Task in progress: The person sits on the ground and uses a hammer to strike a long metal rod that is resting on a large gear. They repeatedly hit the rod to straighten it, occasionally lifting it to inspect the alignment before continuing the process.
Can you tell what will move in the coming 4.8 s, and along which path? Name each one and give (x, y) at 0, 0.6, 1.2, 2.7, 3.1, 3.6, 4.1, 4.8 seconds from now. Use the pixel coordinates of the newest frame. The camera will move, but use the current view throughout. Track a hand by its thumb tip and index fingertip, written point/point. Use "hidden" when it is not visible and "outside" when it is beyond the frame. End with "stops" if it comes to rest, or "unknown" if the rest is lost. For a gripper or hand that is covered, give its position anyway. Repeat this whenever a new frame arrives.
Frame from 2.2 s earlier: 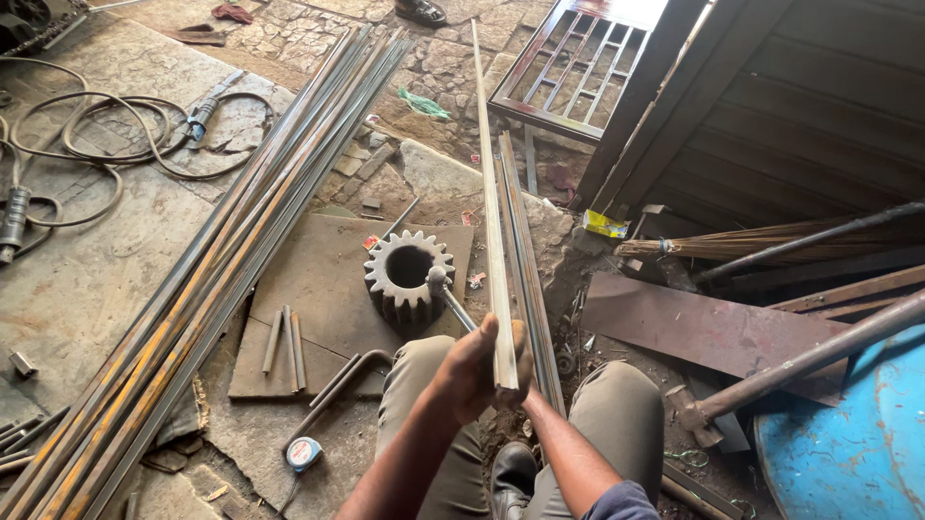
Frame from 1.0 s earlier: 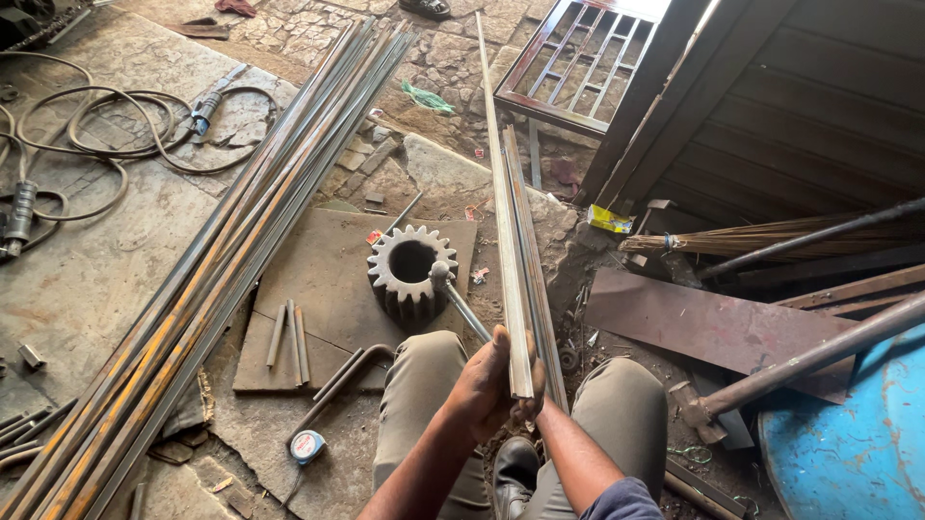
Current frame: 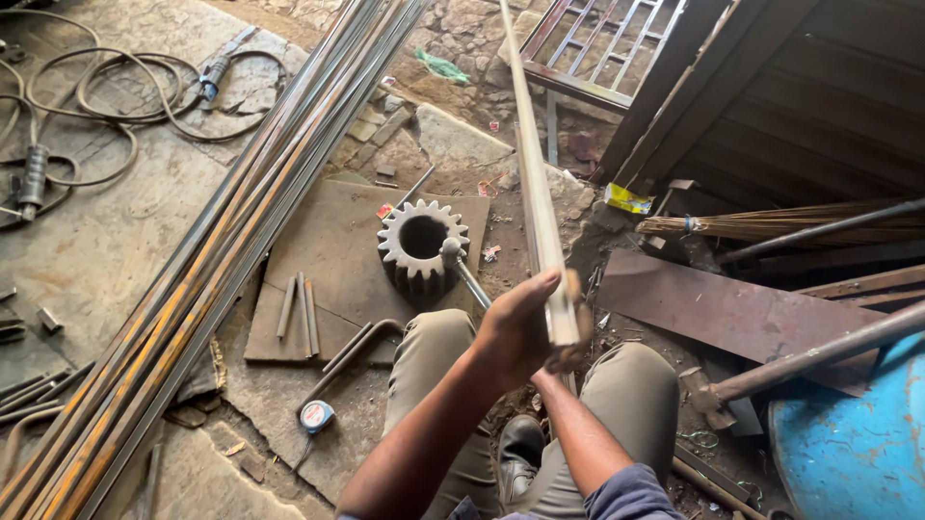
long thin metal rod: (529, 152) (548, 142) (435, 200) (402, 313) (407, 313) (420, 244) (487, 204) (543, 185)
ball-peen hammer with metal handle: (468, 277) (470, 278) (474, 281) (481, 173) (472, 245) (480, 278) stops
left hand: (547, 275)/(572, 300) (569, 224)/(604, 253) (413, 317)/(420, 331) outside outside (372, 411)/(376, 423) (492, 278)/(516, 287) (543, 205)/(591, 213)
right hand: (516, 318)/(514, 309) (509, 324)/(509, 313) (504, 325)/(505, 315) (491, 253)/(482, 262) (488, 290)/(496, 303) (508, 320)/(516, 320) (509, 329)/(514, 325) (510, 329)/(513, 327)

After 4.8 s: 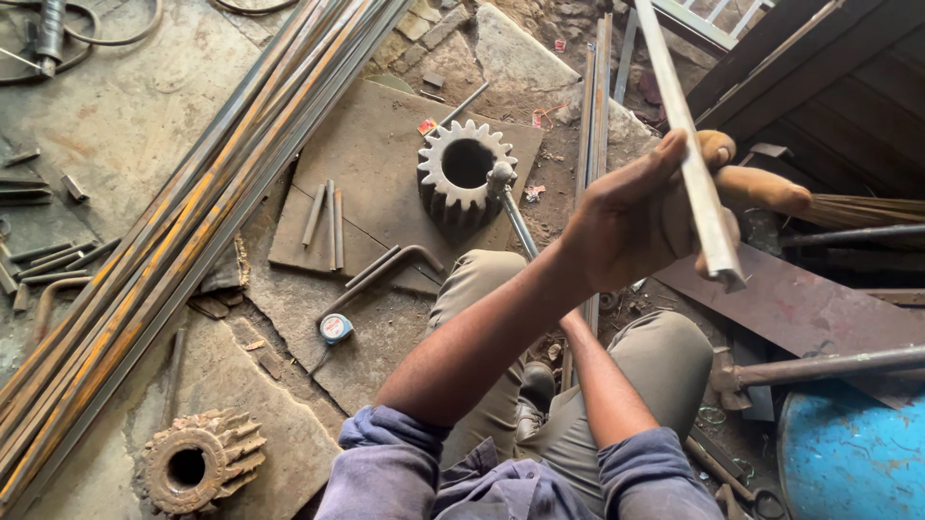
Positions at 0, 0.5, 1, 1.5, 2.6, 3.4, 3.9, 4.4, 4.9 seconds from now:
long thin metal rod: (675, 108) (470, 146) (461, 157) (461, 157) (425, 213) (443, 202) (510, 139) (689, 101) (521, 139)
ball-peen hammer with metal handle: (513, 214) (518, 210) (573, 104) (495, 170) (597, 26) (509, 210) (511, 220) (507, 214) (514, 221)
left hand: (667, 135)/(727, 153) (418, 280)/(423, 302) (404, 281)/(397, 293) (400, 285)/(393, 291) (284, 504)/(278, 481) (331, 437)/(331, 428) (475, 267)/(490, 270) (686, 140)/(720, 113) (489, 210)/(506, 218)
right hand: (539, 272)/(542, 272) (536, 267)/(539, 280) (570, 192)/(562, 210) (521, 210)/(523, 227) (594, 83)/(570, 102) (532, 257)/(537, 269) (529, 280)/(532, 278) (535, 271)/(543, 262) (537, 267)/(538, 276)

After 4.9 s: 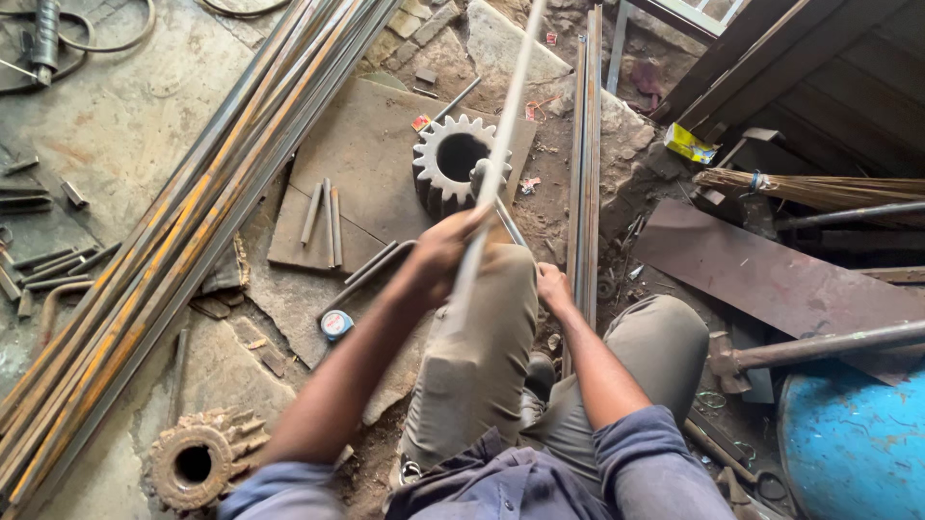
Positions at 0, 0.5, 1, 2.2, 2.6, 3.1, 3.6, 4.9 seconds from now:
long thin metal rod: (503, 137) (427, 231) (437, 210) (420, 239) (415, 232) (414, 243) (375, 208) (520, 223)
ball-peen hammer with metal handle: (504, 217) (502, 208) (494, 207) (530, 130) (580, 41) (505, 187) (494, 198) (495, 191)
left hand: (473, 212)/(492, 219) (361, 490)/(355, 488) (428, 249)/(429, 259) (359, 353)/(356, 362) (289, 496)/(277, 495) (297, 452)/(289, 453) (313, 297)/(291, 314) (498, 138)/(481, 160)
right hand: (529, 262)/(532, 270) (530, 255)/(532, 269) (525, 253)/(538, 276) (542, 192)/(542, 211) (554, 128)/(555, 124) (528, 235)/(536, 251) (524, 241)/(533, 256) (523, 248)/(529, 248)

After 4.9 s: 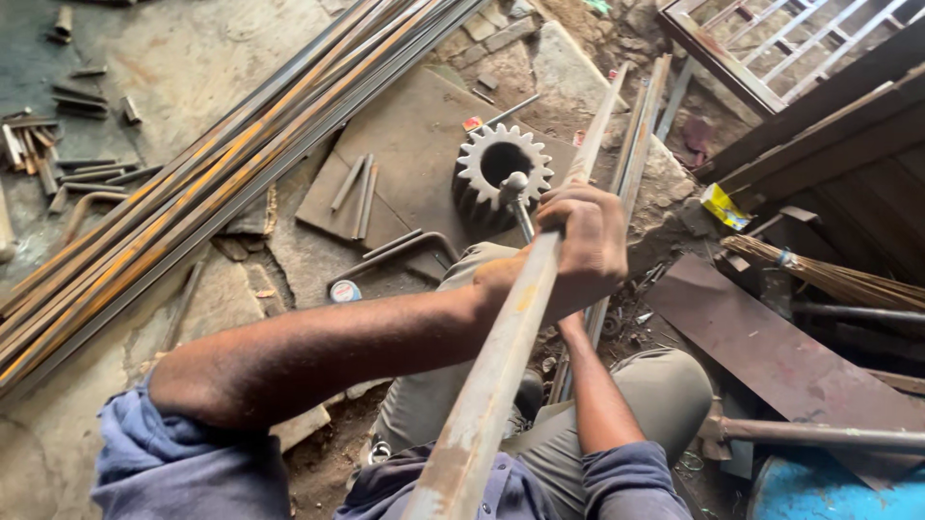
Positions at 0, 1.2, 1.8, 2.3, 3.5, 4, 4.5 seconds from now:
long thin metal rod: (546, 253) (455, 226) (451, 245) (432, 266) (475, 172) (468, 180) (487, 165)
ball-peen hammer with metal handle: (522, 217) (575, 186) (553, 188) (552, 172) (537, 224) stops
left hand: (544, 172)/(523, 188) (312, 400)/(307, 420) (291, 460)/(287, 476) (282, 469)/(261, 477) (426, 269)/(415, 237) (352, 360)/(352, 380) (431, 270)/(426, 283)
right hand: (536, 277)/(542, 279) (583, 246)/(565, 273) (556, 243)/(550, 268) (556, 225)/(559, 243) (549, 270)/(552, 290) stops

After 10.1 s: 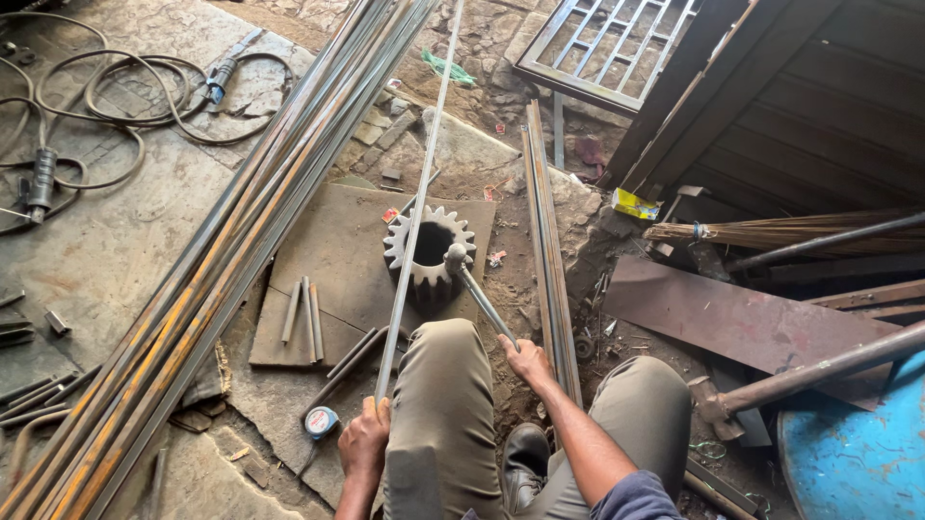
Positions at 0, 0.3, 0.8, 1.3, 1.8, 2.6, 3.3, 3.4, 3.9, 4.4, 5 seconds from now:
long thin metal rod: (421, 196) (421, 198) (421, 201) (424, 195) (461, 201) (618, 212) (454, 239) (428, 251) (400, 325) (420, 262) (400, 335)
ball-peen hammer with metal handle: (478, 293) (478, 295) (478, 296) (479, 294) (478, 297) (482, 299) (483, 302) (477, 286) (479, 294) (489, 288) (575, 177)
left hand: (383, 400)/(374, 410) (383, 401)/(373, 411) (384, 403)/(371, 413) (364, 388)/(361, 398) (410, 367)/(411, 382) (617, 239)/(654, 256) (445, 340)/(455, 359) (391, 392)/(390, 422) (362, 429)/(358, 456) (414, 316)/(408, 322) (374, 411)/(367, 422)
right hand: (503, 336)/(512, 359) (503, 336)/(510, 359) (503, 338)/(510, 360) (502, 337)/(511, 359) (500, 339)/(510, 355) (514, 353)/(529, 333) (511, 349)/(516, 353) (510, 348)/(516, 355) (501, 344)/(516, 361) (517, 334)/(522, 357) (551, 265)/(533, 277)

